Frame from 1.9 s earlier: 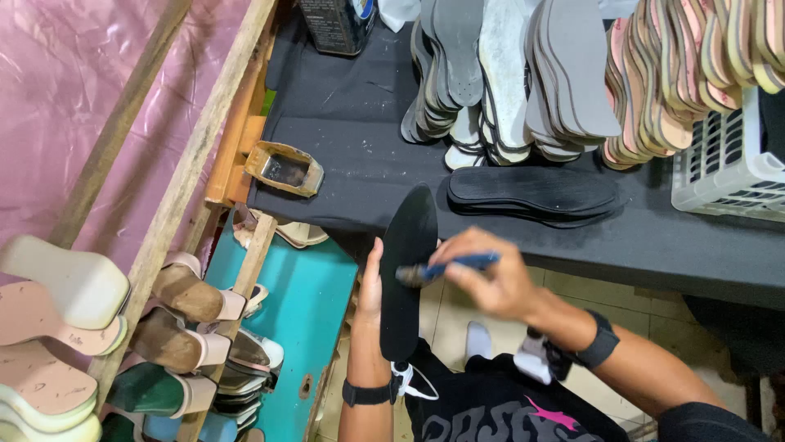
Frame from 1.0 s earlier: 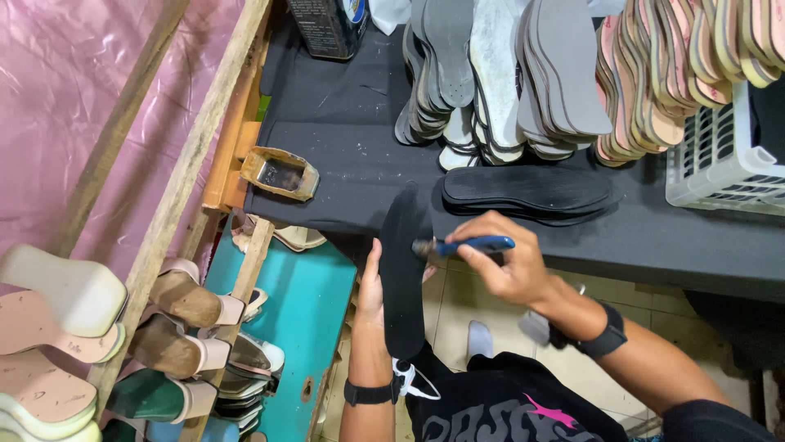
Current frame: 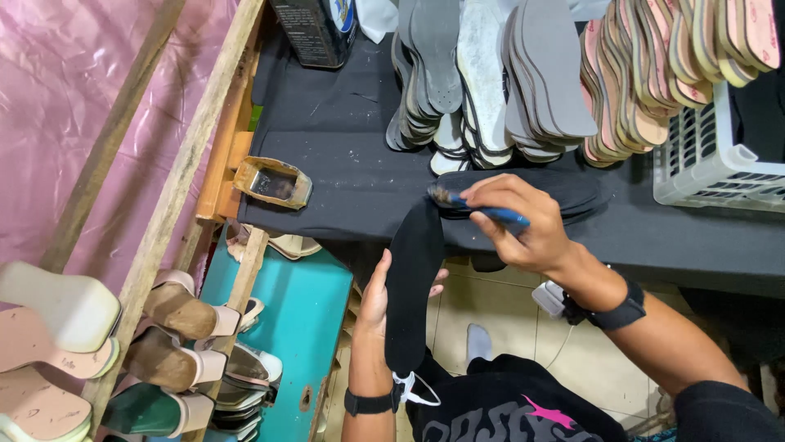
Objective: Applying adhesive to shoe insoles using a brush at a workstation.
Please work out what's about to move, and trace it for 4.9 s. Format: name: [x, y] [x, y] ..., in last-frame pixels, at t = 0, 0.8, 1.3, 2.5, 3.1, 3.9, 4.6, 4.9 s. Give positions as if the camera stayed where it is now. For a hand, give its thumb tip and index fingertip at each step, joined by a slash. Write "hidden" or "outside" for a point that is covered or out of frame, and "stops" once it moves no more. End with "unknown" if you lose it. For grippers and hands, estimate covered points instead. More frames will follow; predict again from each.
blue-handled glue brush: [478, 207] [486, 202] [459, 249] [318, 275] [302, 263] [275, 311] [288, 170] [284, 181]
black insole: [412, 285] [419, 276] [401, 271] [322, 230] [298, 237] [271, 223] [252, 241] [244, 248]
left hand: [385, 251]/[426, 249] [392, 244]/[431, 245] [379, 232]/[417, 244] [298, 198]/[343, 203] [278, 202]/[320, 202] [248, 193]/[282, 188] [225, 219]/[257, 206] [218, 228]/[250, 214]
right hand: [474, 213]/[474, 199] [485, 209]/[480, 199] [459, 260]/[454, 252] [320, 292]/[300, 279] [299, 290]/[277, 270] [262, 330]/[255, 321] [274, 180]/[262, 168] [292, 210]/[253, 191]

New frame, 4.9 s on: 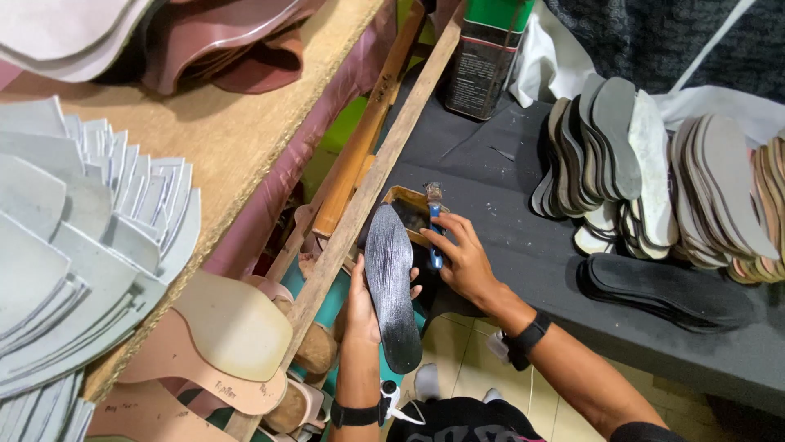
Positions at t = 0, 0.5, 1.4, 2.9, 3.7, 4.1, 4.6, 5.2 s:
black insole: [391, 287] [433, 291] [751, 383] outside outside stops
left hand: [360, 257]/[395, 250] [402, 256]/[444, 258] [766, 331]/outside outside outside outside outside [635, 280]/[625, 251]
right hand: [447, 259]/[424, 233] [490, 283]/[478, 256] outside outside outside outside outside [745, 301]/[752, 281]

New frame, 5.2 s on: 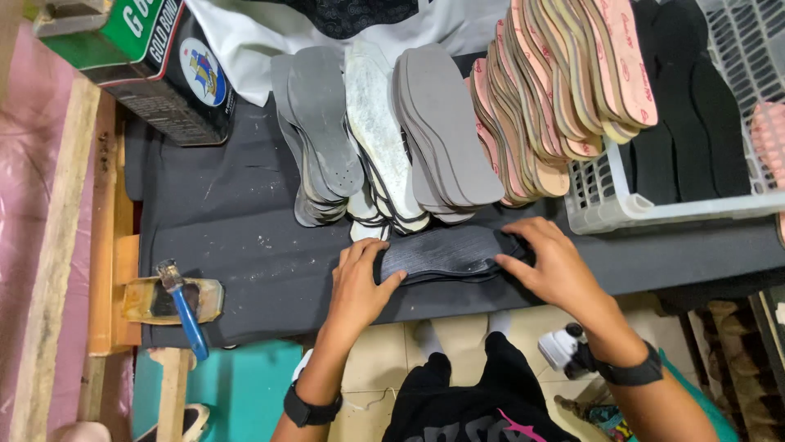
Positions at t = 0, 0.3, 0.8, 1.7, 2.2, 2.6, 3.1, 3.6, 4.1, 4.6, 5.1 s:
blue-handled glue brush: [184, 311] [184, 311] [184, 311] [184, 311] [184, 311] [184, 311] [184, 315] [153, 326] [155, 331] stops
black insole: [449, 252] [445, 252] [453, 253] [456, 266] [388, 315] [217, 391] [173, 413] [156, 401] [162, 395] [161, 392] [155, 404]
left hand: [401, 275]/[385, 245] [403, 282]/[383, 243] [406, 283]/[385, 248] [403, 293]/[381, 271] [361, 379]/[357, 359] [200, 420]/[210, 376] [133, 426]/[169, 396] [117, 412]/[148, 379] [123, 402]/[153, 372] [114, 404]/[157, 371] [84, 414]/[142, 374]
right hand: [500, 258]/[504, 230] [491, 267]/[503, 230] [495, 271]/[511, 233] [503, 269]/[521, 245] [409, 311]/[413, 289] [222, 337]/[208, 307] [208, 344]/[153, 345] [140, 344]/[119, 341] [142, 354]/[127, 350] [146, 345]/[132, 339] [139, 348]/[129, 343]

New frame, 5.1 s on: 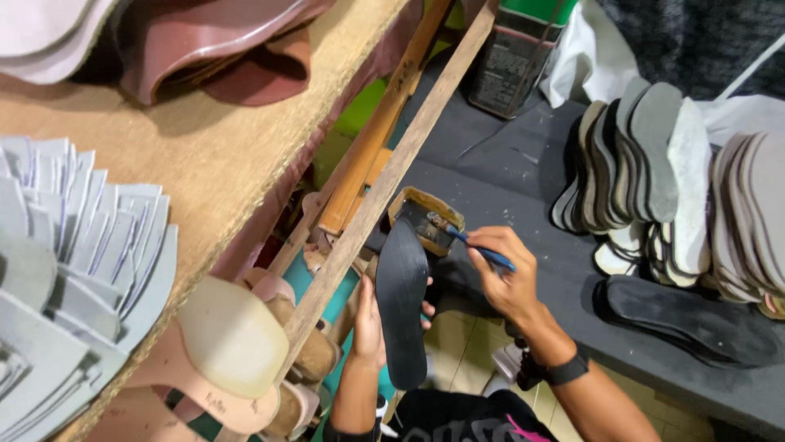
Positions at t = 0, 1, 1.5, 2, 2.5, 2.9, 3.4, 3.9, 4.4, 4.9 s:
blue-handled glue brush: [471, 243] [503, 331] [515, 368] [577, 314] [539, 294] [523, 344] [535, 392] [605, 338] [553, 374] [541, 425]
black insole: [401, 302] [435, 329] [452, 327] [465, 319] [478, 320] [472, 315] [475, 320] [490, 331] [498, 312] [490, 297]
left hand: [363, 277]/[417, 272] [406, 300]/[453, 312] [421, 295]/[459, 283] [440, 287]/[480, 284] [462, 285]/[497, 286] [422, 278]/[480, 277] [409, 280]/[487, 281] [468, 286]/[509, 274] [473, 270]/[527, 280] [468, 252]/[514, 256]
right hand: [469, 250]/[470, 242] [518, 357]/[503, 339] [510, 390]/[511, 379] [577, 332]/[584, 325] [537, 307]/[545, 296] [517, 359]/[522, 349] [531, 418]/[531, 404] [615, 347]/[611, 340] [547, 400]/[551, 384] outside/[536, 437]

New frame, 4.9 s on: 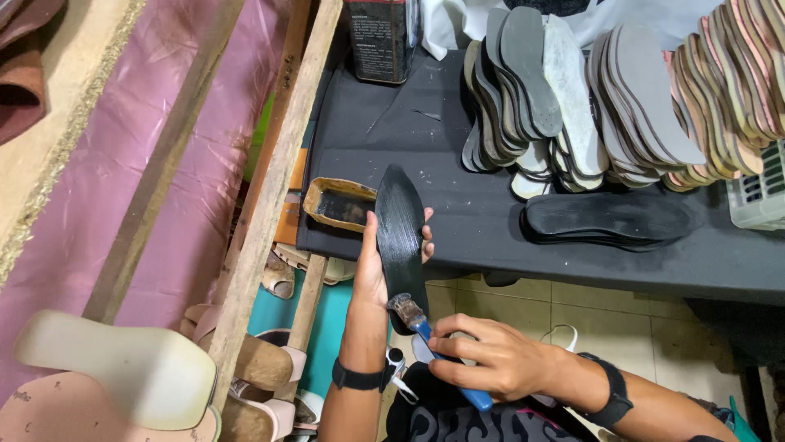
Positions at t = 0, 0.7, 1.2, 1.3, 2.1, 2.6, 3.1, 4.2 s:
blue-handled glue brush: [438, 350] [458, 296] [479, 342] [493, 315] [484, 284] [497, 325] [633, 209] [669, 328]
black insole: [401, 249] [409, 228] [398, 219] [395, 217] [403, 217] [417, 215] [523, 258] [570, 278]
left hand: [366, 212]/[416, 205] [372, 187]/[428, 180] [363, 184]/[411, 170] [362, 181]/[408, 167] [366, 187]/[414, 168] [377, 187]/[421, 166] [498, 218]/[544, 215] [536, 243]/[581, 235]
right hand: [452, 387]/[434, 363] [461, 319]/[455, 306] [480, 364]/[474, 355] [491, 342]/[490, 335] [484, 296]/[481, 292] [499, 347]/[493, 339] [621, 222]/[633, 210] [669, 350]/[673, 341]

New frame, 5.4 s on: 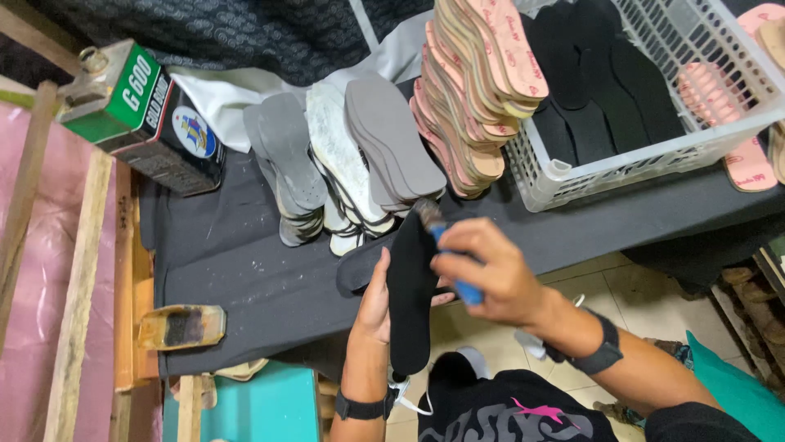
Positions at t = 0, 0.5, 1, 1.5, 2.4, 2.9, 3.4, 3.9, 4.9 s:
blue-handled glue brush: [448, 252] [471, 243] [398, 396] [276, 434] outside [109, 385] [127, 372] [134, 381] hidden
black insole: [411, 289] [407, 285] [361, 299] [300, 333] [177, 408] outside outside [279, 396] [626, 295]
left hand: [383, 250]/[432, 245] [378, 241]/[430, 238] [324, 264]/[367, 245] [263, 299]/[307, 279] [131, 386]/[179, 352] outside/[121, 400] [100, 438]/[136, 398] [242, 358]/[278, 350] [609, 232]/[647, 240]
right hand: [444, 276]/[441, 261] [467, 254]/[466, 247] [422, 411]/[415, 404] outside/[307, 432] [224, 434]/[219, 430] [154, 381]/[122, 380] [201, 405]/[149, 389] [326, 368]/[321, 349] [691, 227]/[679, 199]

